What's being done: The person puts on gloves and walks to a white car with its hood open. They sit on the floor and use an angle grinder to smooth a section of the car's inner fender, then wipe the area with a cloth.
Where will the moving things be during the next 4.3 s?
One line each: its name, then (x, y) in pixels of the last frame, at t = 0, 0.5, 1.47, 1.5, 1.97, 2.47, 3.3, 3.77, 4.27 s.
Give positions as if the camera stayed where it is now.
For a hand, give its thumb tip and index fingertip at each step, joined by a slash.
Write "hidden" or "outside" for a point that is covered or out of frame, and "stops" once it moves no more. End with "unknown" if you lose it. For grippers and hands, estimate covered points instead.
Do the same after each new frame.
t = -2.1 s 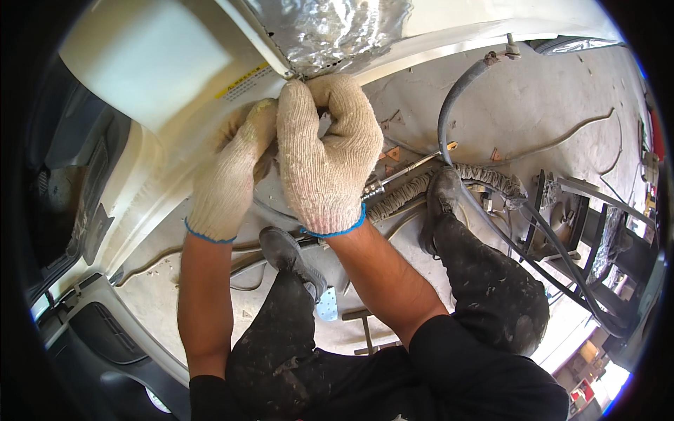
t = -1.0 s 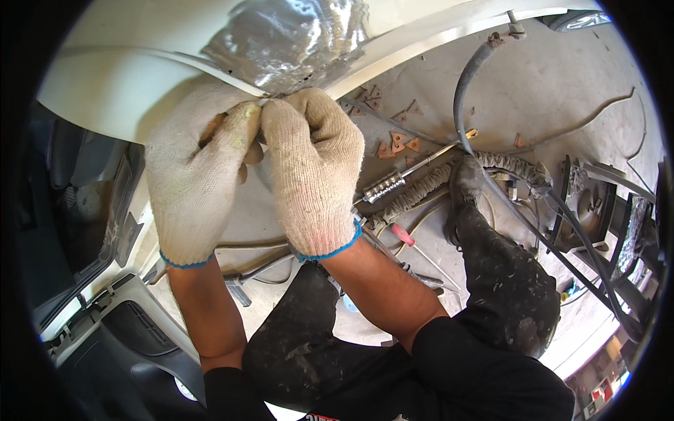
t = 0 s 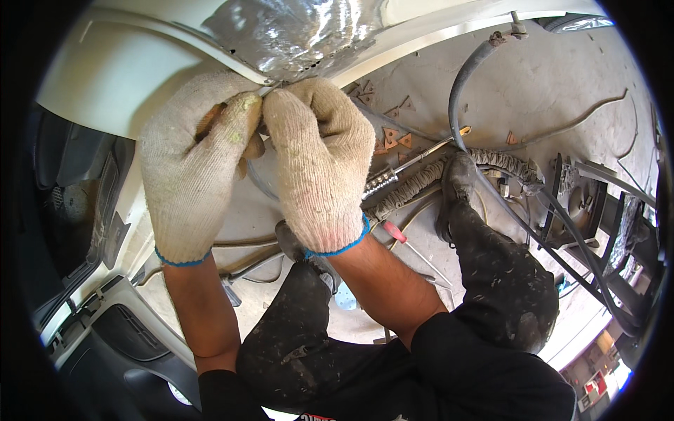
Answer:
flat metal scraper blade: (264, 91) (262, 87) (263, 98) (262, 97) (262, 99) (266, 104) (275, 107) (277, 104) (275, 101)
left hand: (250, 102)/(254, 83) (246, 98)/(252, 83) (245, 106)/(251, 84) (245, 107)/(251, 85) (245, 116)/(246, 91) (249, 114)/(249, 88) (259, 111)/(259, 94) (261, 112)/(266, 98) (255, 113)/(258, 95)
right hand: (276, 96)/(271, 123) (277, 99)/(273, 124) (277, 107)/(276, 135) (277, 106)/(277, 136) (279, 101)/(271, 133) (282, 106)/(279, 136) (287, 110)/(282, 139) (289, 108)/(288, 136) (285, 115)/(286, 137)

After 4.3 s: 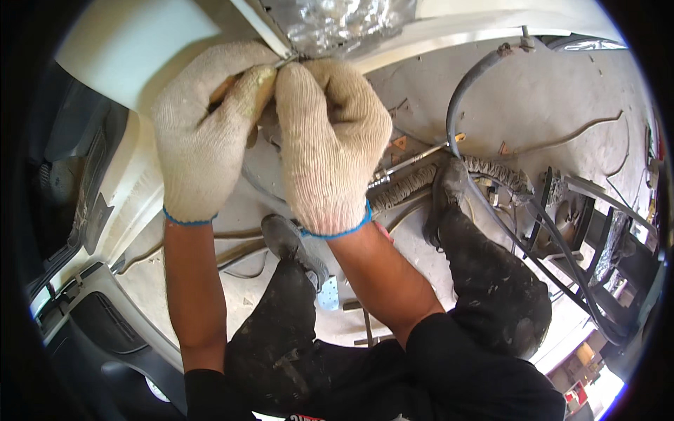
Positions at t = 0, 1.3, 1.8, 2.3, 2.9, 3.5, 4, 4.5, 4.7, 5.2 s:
flat metal scraper blade: (280, 64) (301, 73) (300, 82) (304, 80) (296, 85) (305, 82) (295, 86) (280, 101) (280, 98) (281, 95)
left hand: (258, 74)/(263, 57) (271, 79)/(277, 64) (271, 86)/(275, 67) (269, 91)/(275, 78) (269, 90)/(274, 77) (278, 93)/(281, 81) (270, 96)/(281, 81) (269, 100)/(276, 85) (264, 100)/(272, 85) (264, 93)/(274, 86)
right hand: (289, 78)/(286, 102) (317, 76)/(303, 107) (311, 85)/(297, 101) (316, 83)/(302, 116) (308, 94)/(296, 102) (313, 95)/(300, 104) (313, 85)/(297, 121) (301, 95)/(286, 125) (298, 96)/(287, 127) (295, 99)/(287, 127)

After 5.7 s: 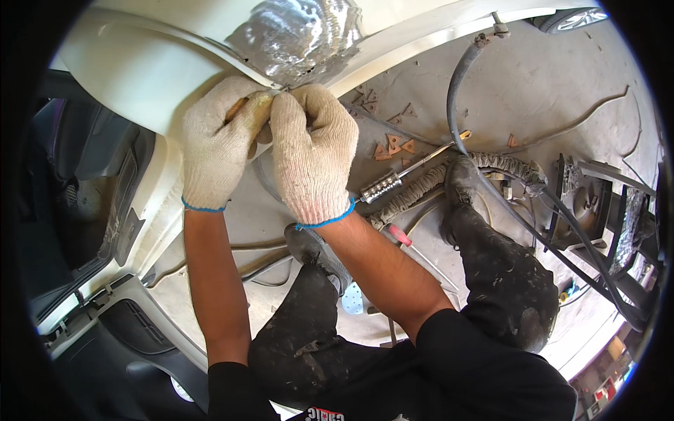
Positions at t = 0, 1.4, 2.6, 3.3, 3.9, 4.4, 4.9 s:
right hand: (283, 98)/(284, 120) (280, 102)/(279, 121) (279, 98)/(278, 120) (283, 95)/(284, 115) (281, 95)/(282, 121) (287, 101)/(284, 125) (297, 91)/(290, 118)

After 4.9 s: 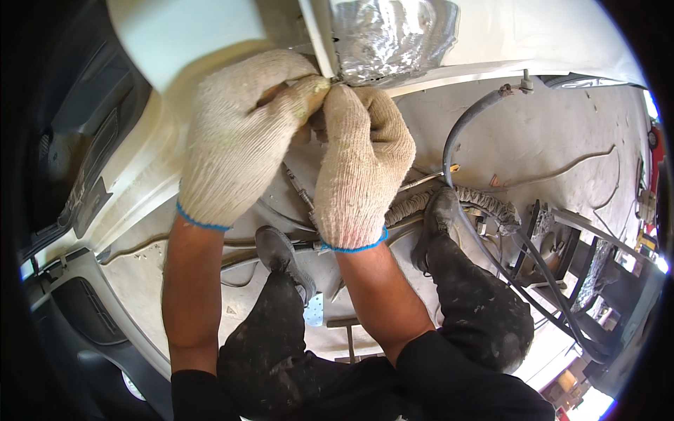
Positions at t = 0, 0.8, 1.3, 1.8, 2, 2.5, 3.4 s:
flat metal scraper blade: (331, 83) (339, 147) (335, 167) hidden hidden hidden (264, 162)
left hand: (313, 81)/(320, 76) (358, 71)/(351, 66) (364, 93)/(341, 89) (364, 61)/(343, 69) (332, 94)/(330, 78) (345, 80)/(335, 64) (264, 180)/(262, 192)
right hand: (344, 88)/(325, 115) (352, 129)/(345, 141) (337, 142)/(332, 154) (330, 137)/(326, 153) (326, 131)/(321, 146) (312, 138)/(309, 138) (286, 133)/(284, 139)

